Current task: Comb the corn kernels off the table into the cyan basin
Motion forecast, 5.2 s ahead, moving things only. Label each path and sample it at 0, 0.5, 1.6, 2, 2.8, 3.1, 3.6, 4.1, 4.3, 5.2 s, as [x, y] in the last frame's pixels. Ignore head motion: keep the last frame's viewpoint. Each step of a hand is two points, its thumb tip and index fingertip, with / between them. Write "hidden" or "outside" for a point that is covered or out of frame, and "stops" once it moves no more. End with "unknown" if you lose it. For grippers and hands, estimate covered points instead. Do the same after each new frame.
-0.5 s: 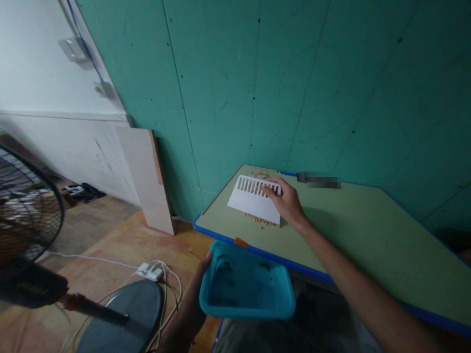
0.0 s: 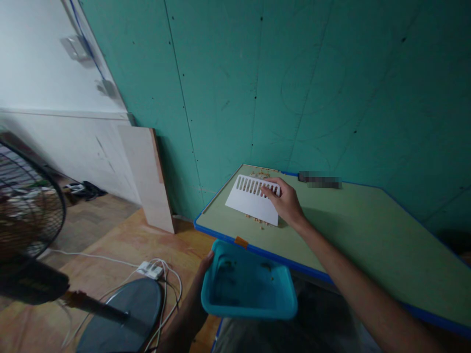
white slotted plastic comb: [254, 198] [251, 200] [239, 217] [238, 214] [261, 190] [261, 195] [259, 197] [257, 199] [256, 199] [252, 200]
right hand: [262, 187]/[264, 183] [259, 189]/[262, 185] [247, 206]/[252, 200] [249, 202]/[255, 197] [273, 180]/[275, 177] [271, 182]/[272, 180] [268, 185]/[268, 182] [266, 185]/[266, 182] stops

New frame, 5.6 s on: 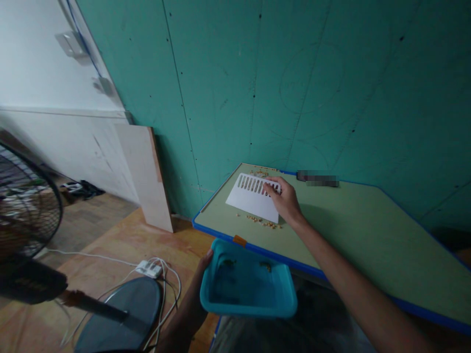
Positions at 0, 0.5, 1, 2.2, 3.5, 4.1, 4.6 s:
white slotted plastic comb: [255, 196] [252, 198] [251, 200] [247, 202] [246, 206] stops
cyan plastic basin: [247, 283] [248, 283] [248, 283] [248, 283] [257, 290] stops
right hand: [264, 184]/[265, 181] [262, 186]/[263, 184] [260, 187]/[263, 185] [256, 190]/[259, 186] [254, 194]/[256, 190] stops

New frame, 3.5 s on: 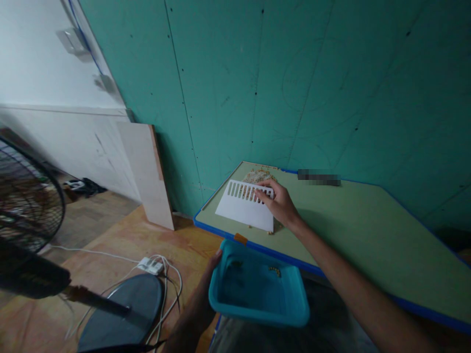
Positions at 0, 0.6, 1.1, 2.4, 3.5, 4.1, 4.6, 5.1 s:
white slotted plastic comb: [247, 204] [247, 204] [245, 206] [251, 192] [249, 196] [246, 200] [243, 204] [239, 208]
cyan plastic basin: [258, 287] [256, 286] [255, 286] [256, 284] [258, 288] [244, 276] stops
left hand: [221, 252]/[230, 250] [218, 254]/[224, 249] [219, 252]/[228, 250] [221, 252]/[231, 248] [230, 261]/[240, 259] [214, 258]/[213, 250] [213, 254]/[217, 247] [212, 248]/[224, 246]
right hand: [255, 192]/[257, 189] [256, 191]/[259, 188] [254, 192]/[257, 189] [263, 183]/[266, 180] [260, 186]/[262, 183] [256, 190]/[258, 186] [254, 193]/[255, 189] [248, 196]/[250, 192]

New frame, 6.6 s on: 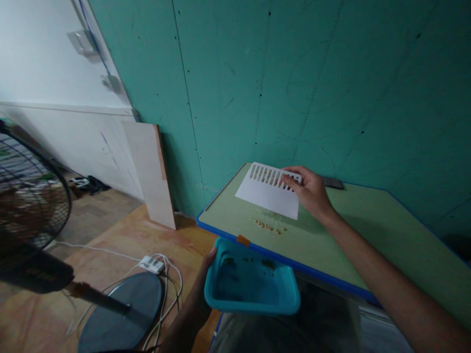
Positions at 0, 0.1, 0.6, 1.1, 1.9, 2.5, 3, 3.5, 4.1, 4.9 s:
white slotted plastic comb: [269, 190] [279, 188] [275, 204] [275, 206] [279, 200] [272, 208] [270, 209] [269, 210] stops
cyan plastic basin: [252, 280] [256, 284] [261, 289] [264, 292] [261, 291] stops
left hand: [217, 250]/[230, 251] [221, 251]/[234, 252] [225, 254]/[232, 254] [228, 257]/[231, 253] [226, 255]/[229, 254] [225, 257]/[221, 253] [225, 255]/[227, 253] [226, 254]/[234, 253] [227, 252]/[243, 254] [225, 253]/[233, 252]
right hand: [282, 177]/[282, 173] [292, 175]/[293, 171] [287, 191]/[287, 187] [286, 193]/[286, 189] [293, 188]/[293, 185] [285, 194]/[285, 191] [283, 195]/[283, 193] [281, 196]/[282, 193] stops

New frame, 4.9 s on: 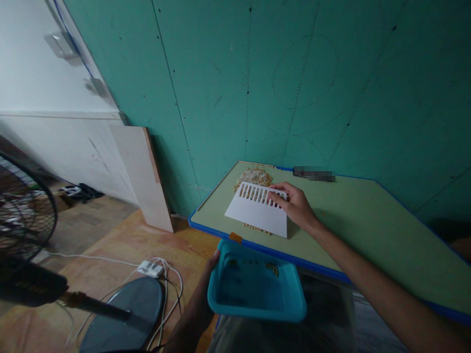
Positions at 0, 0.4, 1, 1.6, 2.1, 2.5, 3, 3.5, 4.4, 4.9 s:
white slotted plastic comb: [258, 208] [258, 208] [276, 184] [277, 183] [292, 189] [276, 204] [255, 215] [259, 196] [271, 179] [297, 172]
right hand: [268, 193]/[269, 190] [268, 193]/[269, 189] [286, 184]/[286, 171] [300, 207]/[289, 184] [311, 184]/[306, 184] [286, 218]/[290, 203] [265, 223]/[273, 210] [266, 205]/[274, 195] [278, 183]/[283, 177] [311, 172]/[313, 171]

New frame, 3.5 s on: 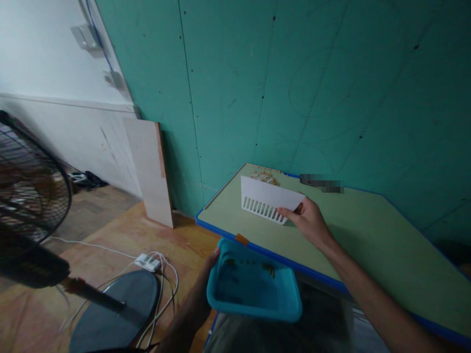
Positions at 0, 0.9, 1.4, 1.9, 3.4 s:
white slotted plastic comb: [269, 199] [281, 184] [308, 179] [342, 176] [300, 178]
right hand: [276, 209]/[284, 199] [289, 188]/[294, 182] [323, 180]/[325, 179] [341, 165]/[345, 165] [301, 176]/[303, 176]

